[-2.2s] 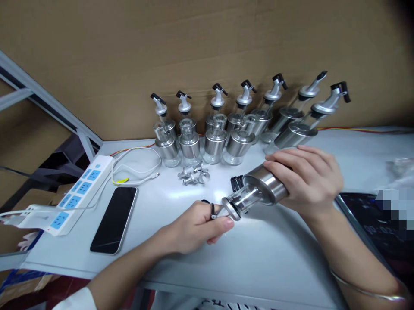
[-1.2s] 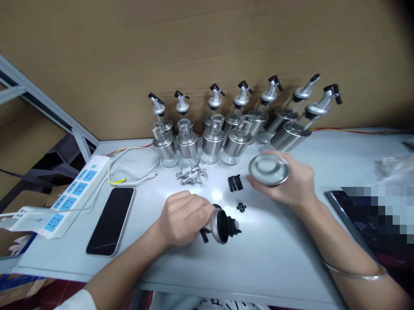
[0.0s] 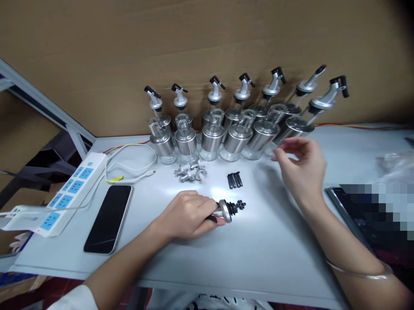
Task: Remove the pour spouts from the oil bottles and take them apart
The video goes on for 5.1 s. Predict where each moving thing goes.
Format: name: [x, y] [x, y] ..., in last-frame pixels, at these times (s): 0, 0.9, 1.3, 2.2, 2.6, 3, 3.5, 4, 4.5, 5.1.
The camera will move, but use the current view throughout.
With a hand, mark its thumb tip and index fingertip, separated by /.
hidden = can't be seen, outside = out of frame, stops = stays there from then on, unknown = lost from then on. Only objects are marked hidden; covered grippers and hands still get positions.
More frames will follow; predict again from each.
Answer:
silver pour spout with black stopper: [224, 211] [220, 204] [219, 202] [211, 213] [216, 214] [222, 201] [222, 206] [222, 210] stops
black spout lever: [212, 219] [212, 210] [213, 198] [217, 209] [223, 203] [233, 193] [229, 191] [227, 199] [258, 163] [254, 182]
left hand: [224, 214]/[207, 220] [224, 212]/[209, 207] [227, 222]/[217, 190] [209, 229]/[227, 182] [217, 225]/[226, 178] [225, 215]/[227, 189] [235, 232]/[223, 199] [233, 221]/[222, 208] [233, 223]/[222, 208] [232, 221]/[223, 205]
right hand: [275, 149]/[285, 141] [220, 212]/[214, 195] [213, 211]/[229, 205] [215, 222]/[218, 201] [219, 211]/[220, 195] [228, 198]/[231, 185] [225, 194]/[232, 190] [223, 201]/[224, 200] [250, 166]/[246, 166] [259, 172]/[251, 173]

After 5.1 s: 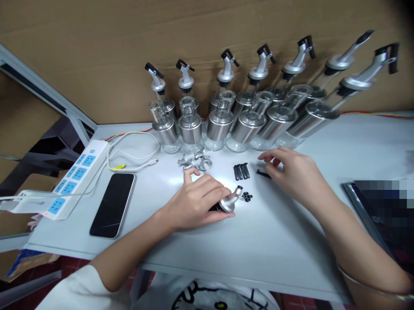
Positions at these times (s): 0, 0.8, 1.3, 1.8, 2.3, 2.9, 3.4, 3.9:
silver pour spout with black stopper: [228, 202] [227, 201] [227, 201] [225, 196] [223, 193] [223, 192] [223, 193] [216, 193]
black spout lever: [263, 174] [250, 172] [248, 172] [249, 171] stops
small black spout cap: [239, 188] [238, 186] [238, 185] [236, 181] [238, 179] [240, 182] [235, 188] [231, 193]
left hand: [238, 213]/[229, 196] [236, 211]/[227, 196] [236, 210]/[226, 195] [232, 204]/[226, 190] [228, 199]/[225, 188] [230, 201]/[228, 189] [226, 200]/[229, 190] [222, 194]/[218, 192]
right hand: [270, 164]/[260, 164] [259, 170]/[247, 171] [254, 171]/[240, 172] [253, 173]/[235, 172] [262, 169]/[248, 169] [236, 183]/[233, 187] [243, 181]/[246, 197] [231, 191]/[227, 199]

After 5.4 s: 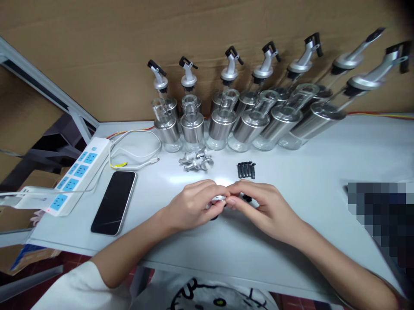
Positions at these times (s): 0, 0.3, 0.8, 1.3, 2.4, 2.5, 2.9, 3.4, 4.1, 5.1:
silver pour spout with black stopper: [218, 199] [216, 198] [219, 195] [224, 199] [222, 204] [220, 208] [217, 209] [221, 201] [218, 202] [217, 187]
small black spout cap: hidden hidden [231, 193] hidden [235, 202] [233, 206] [232, 203] [231, 200] [233, 198] [244, 181]
left hand: [225, 199]/[230, 200] [224, 199]/[226, 199] [223, 197]/[226, 195] [232, 204]/[226, 195] [226, 204]/[226, 207] [231, 208]/[224, 208] [235, 218]/[224, 201] [228, 202]/[224, 202] [231, 205]/[214, 216] [218, 187]/[225, 184]
right hand: [227, 197]/[224, 203] [227, 196]/[222, 201] [232, 194]/[227, 196] [231, 194]/[233, 207] [234, 203]/[239, 214] [232, 205]/[238, 217] [220, 212]/[225, 209] [226, 203]/[228, 205] [232, 199]/[228, 203] [244, 177]/[246, 192]

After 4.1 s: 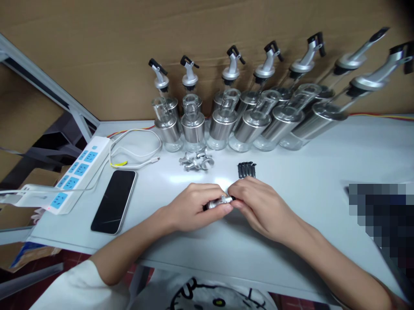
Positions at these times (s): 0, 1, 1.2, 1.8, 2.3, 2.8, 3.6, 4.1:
silver pour spout with black stopper: [218, 202] [217, 187] [220, 190] stops
small black spout cap: [233, 198] [245, 181] [246, 178] [254, 187] [251, 192] [248, 195] stops
left hand: [231, 205]/[214, 216] [219, 187]/[225, 184] [220, 190]/[225, 187] [222, 191]/[225, 189] [221, 191]/[224, 188] [222, 191]/[224, 190] stops
right hand: [233, 200]/[229, 203] [244, 177]/[247, 192] [247, 181]/[250, 179] [252, 190]/[256, 192] [252, 185]/[257, 199] [248, 190]/[244, 198] [244, 206]/[240, 198] [244, 205]/[236, 197]

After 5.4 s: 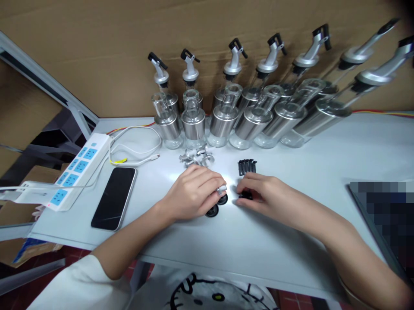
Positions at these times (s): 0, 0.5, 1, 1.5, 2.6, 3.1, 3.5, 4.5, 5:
silver pour spout with black stopper: [221, 188] [221, 188] [220, 184] [220, 184] [219, 179] [230, 186] [230, 186] [230, 189] [229, 195]
left hand: [223, 189]/[224, 188] [222, 189]/[225, 188] [221, 185]/[224, 182] [218, 184]/[225, 181] [215, 180]/[223, 180] [225, 194]/[233, 191] [224, 190]/[233, 179] [231, 204]/[237, 181] [231, 206]/[234, 191]
right hand: [238, 198]/[239, 199] [244, 195]/[240, 198] [251, 199]/[237, 195] [252, 193]/[237, 195] [240, 184]/[237, 186] [237, 186]/[233, 182] [234, 188]/[234, 181] [232, 195]/[235, 189] [232, 199]/[232, 195]

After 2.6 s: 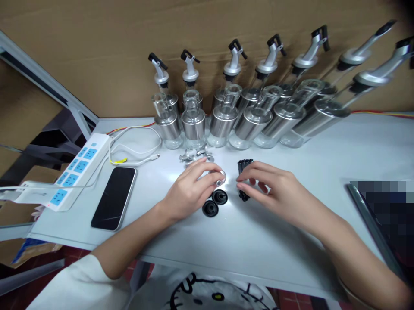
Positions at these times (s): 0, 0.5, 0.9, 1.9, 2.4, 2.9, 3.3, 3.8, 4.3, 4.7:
silver pour spout with black stopper: [219, 179] [230, 185] [230, 185] [230, 188] [229, 195] [232, 200] [226, 191] [223, 186] [223, 186] [228, 185]
left hand: [215, 180]/[223, 180] [225, 193]/[233, 191] [224, 190]/[233, 178] [231, 203]/[237, 181] [231, 205]/[234, 190] [240, 215]/[238, 192] [238, 208]/[231, 181] [234, 203]/[230, 179] [233, 200]/[228, 181] [229, 189]/[232, 175]
right hand: [240, 184]/[237, 186] [237, 186]/[233, 182] [234, 188]/[234, 181] [232, 195]/[235, 188] [232, 199]/[232, 195] [237, 202]/[244, 205] [232, 195]/[237, 201] [231, 191]/[235, 199] [233, 191]/[232, 194] [234, 185]/[232, 185]

